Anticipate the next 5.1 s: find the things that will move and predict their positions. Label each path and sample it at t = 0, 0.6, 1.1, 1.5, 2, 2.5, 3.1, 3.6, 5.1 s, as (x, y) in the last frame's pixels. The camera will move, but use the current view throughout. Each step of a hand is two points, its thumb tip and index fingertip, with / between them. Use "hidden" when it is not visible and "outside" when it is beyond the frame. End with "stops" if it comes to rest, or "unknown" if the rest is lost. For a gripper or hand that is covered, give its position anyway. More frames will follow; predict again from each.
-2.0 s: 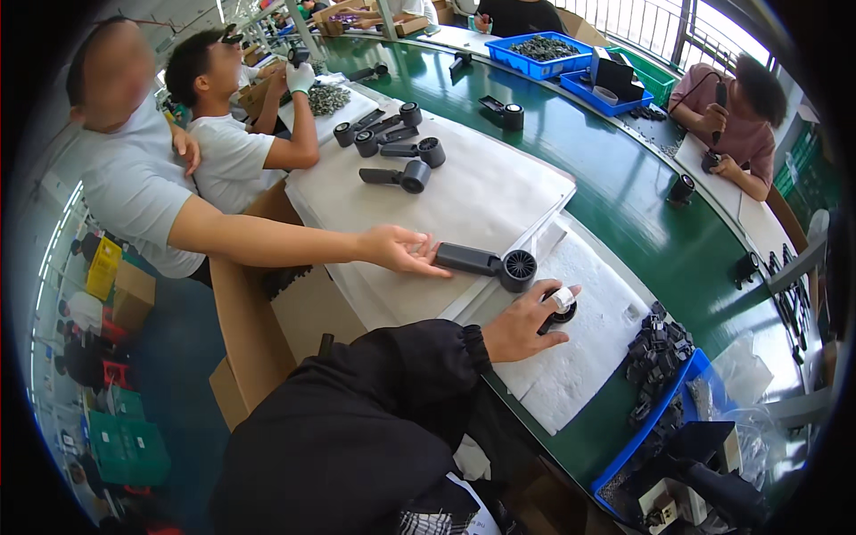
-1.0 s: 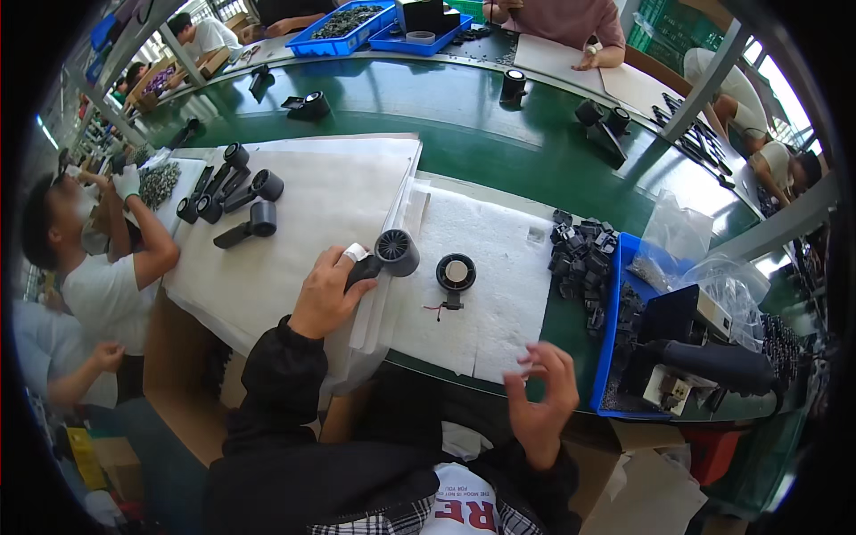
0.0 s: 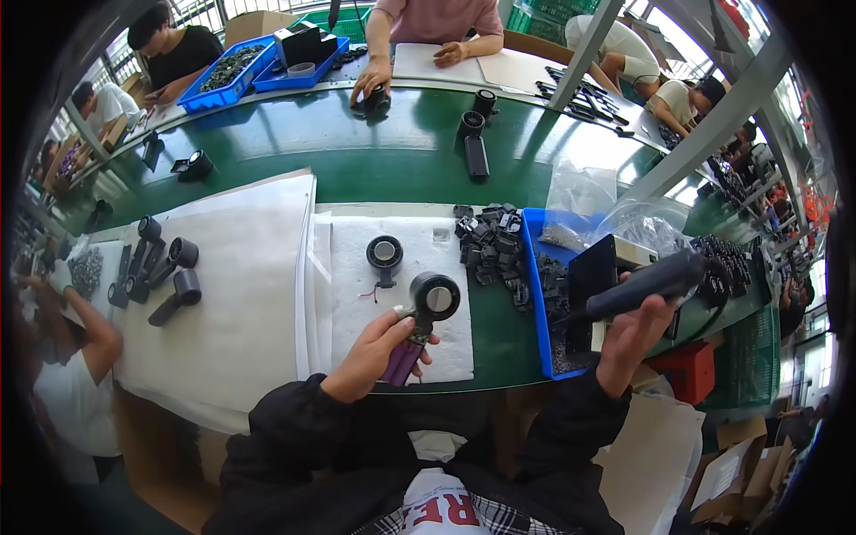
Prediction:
black fan head with wired circuit board: (433, 297) (435, 275) (438, 274) (431, 270) (437, 276) (441, 278) (448, 290) (452, 298) (426, 296)
corded electric screwdriver: (642, 286) (563, 319) (567, 314) (652, 295) stops
black fan handle shell: (405, 356) (422, 336) (427, 336) (422, 333) (424, 336) (423, 338) (436, 354) (438, 359) (423, 358)
purple battery pack: (403, 362) (421, 341) (425, 342) (423, 340) (425, 343) (423, 344) (437, 362) (438, 366) (425, 367)
left hand: (405, 319)/(422, 317) (416, 298)/(435, 306) (418, 304)/(438, 307) (415, 308)/(433, 304) (420, 319)/(434, 312) (417, 319)/(431, 312) (423, 320)/(428, 308) (447, 353)/(430, 332) (419, 332)/(440, 314)
right hand: (655, 292)/(660, 258) (586, 368)/(525, 270) (589, 367)/(527, 262) (436, 316)/(460, 302) (431, 319)/(447, 310) (427, 326)/(443, 312) (480, 287)/(470, 263) (488, 293)/(463, 269) (631, 351)/(661, 326)

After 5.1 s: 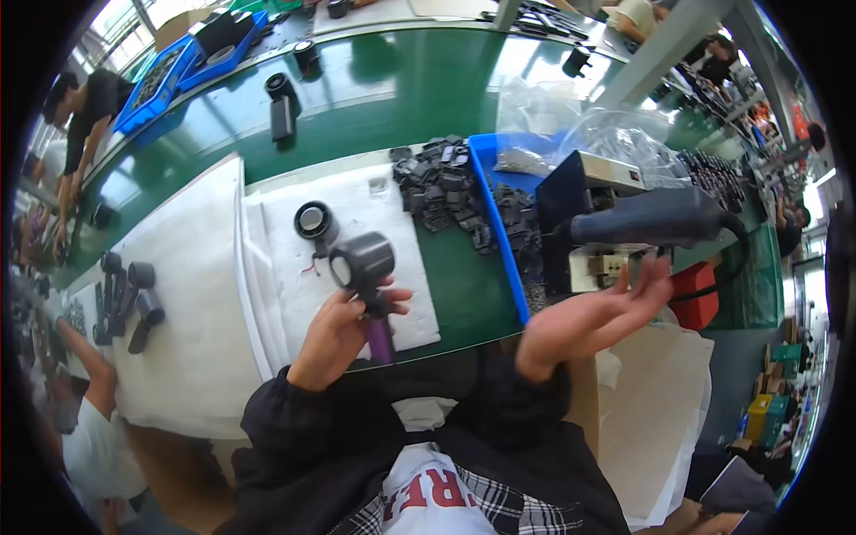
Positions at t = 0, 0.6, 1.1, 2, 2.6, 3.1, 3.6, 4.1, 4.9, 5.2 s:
black fan head with wired circuit board: (361, 262) (389, 231) (393, 232) (392, 233) (414, 223) (407, 228) (399, 222) (407, 211) (360, 208) (360, 212)
corded electric screwdriver: (649, 219) (531, 288) (477, 259) (528, 263) (641, 225) stops
black fan handle shell: (377, 330) (406, 291) (412, 293) (412, 294) (388, 283) (375, 286) (368, 277) (368, 254) (351, 281) (352, 283)
purple battery pack: (380, 340) (408, 300) (415, 301) (415, 302) hidden hidden hidden hidden (355, 289) (356, 289)
left hand: (364, 303)/(389, 277) (393, 299)/(399, 265) (403, 300)/(407, 269) (401, 301)/(405, 263) (398, 284)/(388, 248) (381, 282)/(375, 252) (371, 278)/(369, 249) (380, 265)/(378, 237) (340, 251)/(348, 242) (345, 251)/(351, 243)
right hand: (617, 301)/(654, 264) (563, 383)/(554, 216) (489, 334)/(475, 210) (558, 332)/(513, 207) (418, 291)/(410, 246) (406, 263)/(388, 248) (425, 254)/(399, 234) (396, 211)/(408, 192) (358, 262)/(377, 228) (367, 259)/(379, 229)

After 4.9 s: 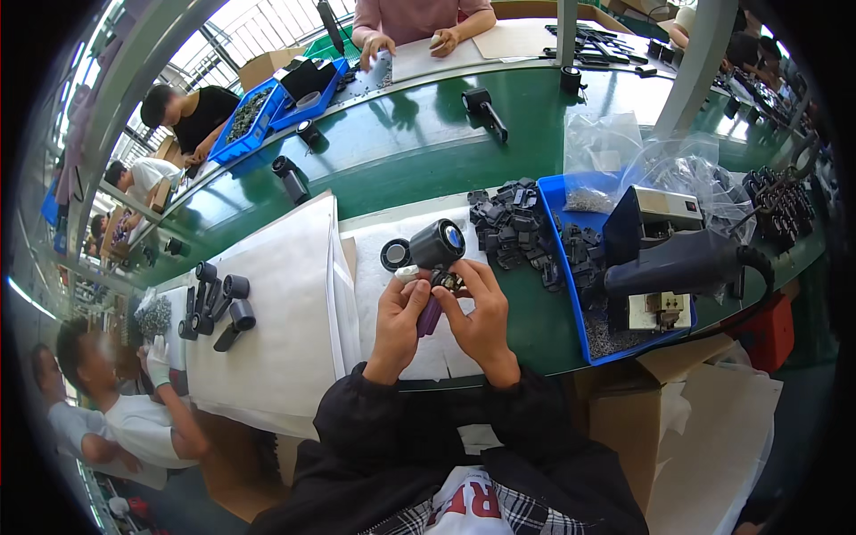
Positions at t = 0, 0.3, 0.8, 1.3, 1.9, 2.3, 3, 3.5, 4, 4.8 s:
black fan head with wired circuit board: (437, 245) (438, 248) (443, 249) (451, 252) (440, 253) (418, 238) (448, 243) (469, 252) stops
black fan handle shell: (427, 309) (428, 311) (429, 313) (429, 315) (429, 316) (417, 301) (426, 294) (423, 302) (430, 304) (435, 289)
small black plastic hinge cover: hidden hidden (446, 284) (444, 284) (454, 288) (471, 285) (477, 280) stops
left hand: (418, 282)/(427, 274) (423, 282)/(430, 275) (421, 283)/(431, 277) (423, 286)/(432, 274) (425, 296)/(432, 275) (406, 285)/(411, 261) (420, 286)/(422, 270) (410, 280)/(418, 270) (419, 280)/(430, 275) (436, 291)/(434, 275)
right hand: (433, 292)/(452, 263) (442, 290)/(454, 264) (439, 306)/(450, 272) (437, 323)/(447, 290) (456, 296)/(462, 278) (466, 299)/(478, 271) (429, 310)/(435, 283) (422, 310)/(428, 283) (427, 310)/(435, 287) (439, 293)/(432, 280)

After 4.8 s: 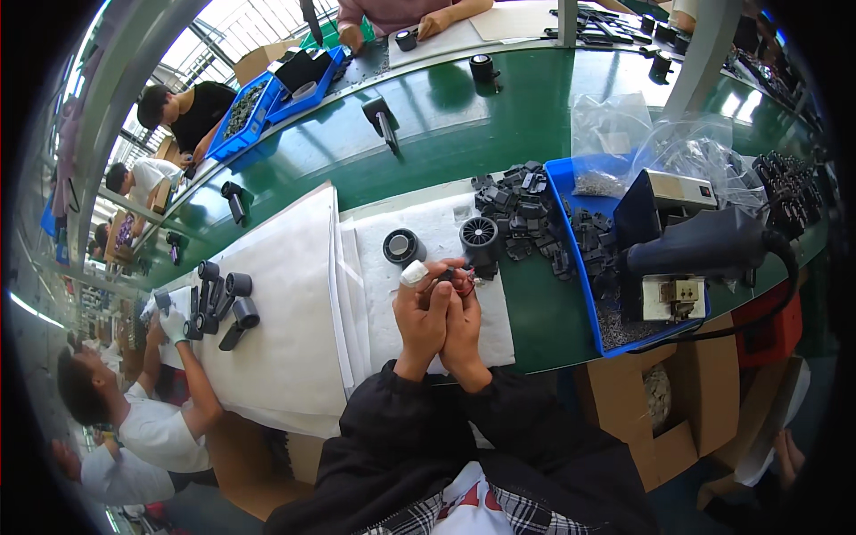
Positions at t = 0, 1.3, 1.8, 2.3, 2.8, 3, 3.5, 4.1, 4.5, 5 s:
black fan handle shell: (445, 278) hidden (400, 275) (371, 286) (383, 288) (384, 288) (384, 286) (236, 281) hidden hidden
purple battery pack: hidden hidden (451, 297) (450, 307) (451, 307) (451, 307) (452, 305) (450, 311) (438, 305) (444, 314)
left hand: (447, 282)/(444, 264) (451, 272)/(464, 259) (364, 262)/(388, 238) (310, 264)/(350, 233) (328, 264)/(366, 238) (328, 264)/(366, 238) (330, 261)/(366, 237) (250, 275)/(231, 254) unknown
right hand: (449, 282)/(442, 269) (466, 288)/(457, 278) (484, 280)/(457, 271) (483, 275)/(454, 283) (480, 275)/(456, 284) (481, 276)/(457, 285) (481, 275)/(458, 285) (472, 279)/(457, 294) (453, 276)/(442, 289) (458, 283)/(445, 298)

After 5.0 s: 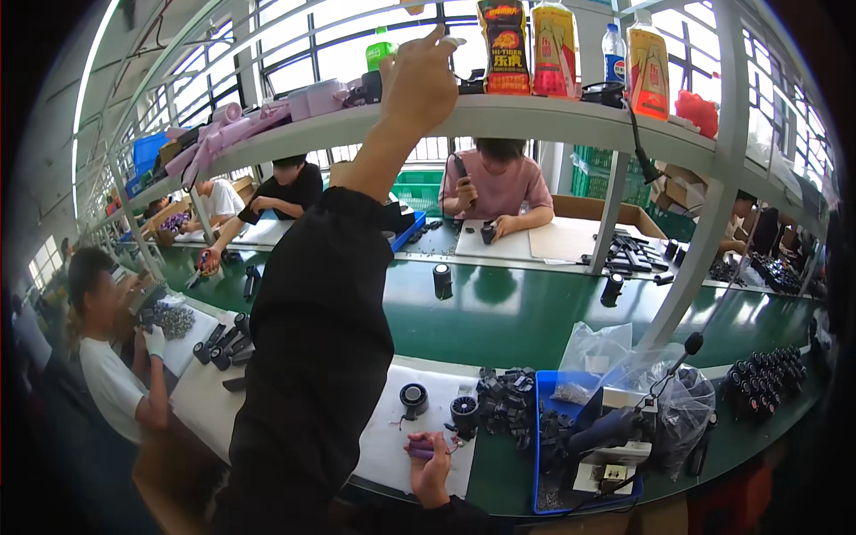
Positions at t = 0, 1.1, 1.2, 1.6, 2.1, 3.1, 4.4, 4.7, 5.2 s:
black fan head with wired circuit board: (464, 413) (464, 413) (464, 413) (464, 413) (452, 410) (420, 404) (470, 423) (478, 440) (472, 435)
purple battery pack: (421, 449) (426, 453) (419, 454) (413, 443) (413, 443) (375, 429) (410, 447) (436, 454) (434, 454)
black handheld fan with open handle: (235, 384) (275, 388) (267, 387) (277, 398) (327, 390) (402, 381) (304, 361) (284, 373) (277, 374)
left hand: (440, 68)/(457, 43) (267, 404)/(260, 394) (265, 405)/(259, 394) (282, 409)/(273, 394) (320, 398)/(330, 386) (392, 385)/(413, 387) (300, 372)/(300, 361) (272, 379)/(273, 376) (253, 365)/(247, 350)
right hand: (440, 433)/(426, 440) (427, 462)/(450, 449) (429, 463)/(451, 449) (461, 443)/(472, 433) (449, 427)/(464, 405) (403, 414)/(432, 393) (480, 425)/(495, 406) (484, 439)/(499, 423) (478, 438)/(496, 421)

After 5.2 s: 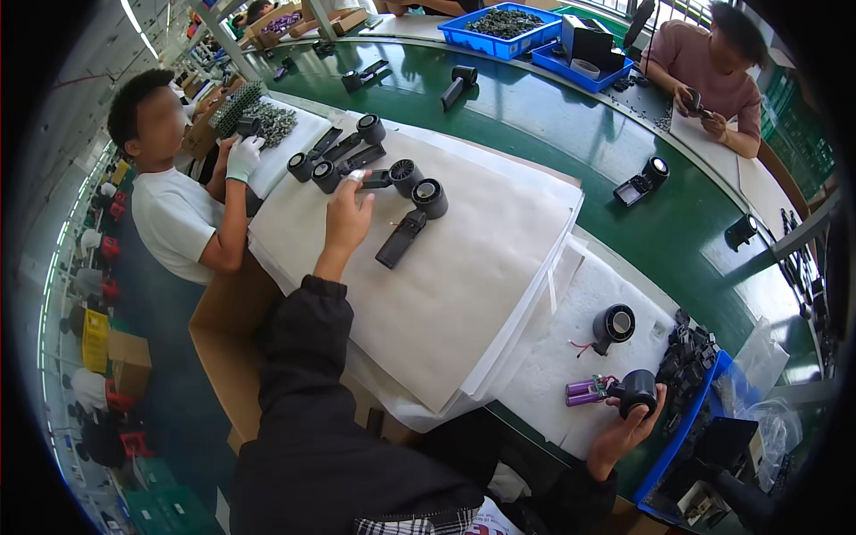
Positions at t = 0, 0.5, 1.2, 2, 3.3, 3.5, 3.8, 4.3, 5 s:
black fan head with wired circuit board: (635, 393) (629, 391) (645, 407) (626, 390) (631, 390) (627, 389) (632, 392) (642, 423) (660, 403)
purple battery pack: (583, 392) (581, 393) (589, 386) (583, 390) (576, 386) (580, 388) (577, 387) (575, 398) (559, 423)
black handheld fan with open handle: (388, 178) (372, 162) (580, 290) (356, 202) stops
black fan handle shell: hidden hidden hidden hidden (349, 402) (274, 351) (438, 299) (578, 357) (607, 413)
left hand: (375, 195)/(369, 173) (371, 185)/(373, 177) (549, 299)/(566, 275) (350, 218)/(356, 192) (347, 406)/(332, 393) (274, 354)/(259, 333) (420, 304)/(422, 265) (590, 339)/(603, 317) (622, 392)/(627, 409)
right hand: (649, 412)/(659, 383) (641, 410)/(658, 384) (643, 425)/(666, 390) (636, 407)/(652, 381) (638, 399)/(649, 372) (633, 397)/(649, 376) (636, 398)/(647, 379) (649, 443)/(659, 406) (659, 416)/(675, 382)

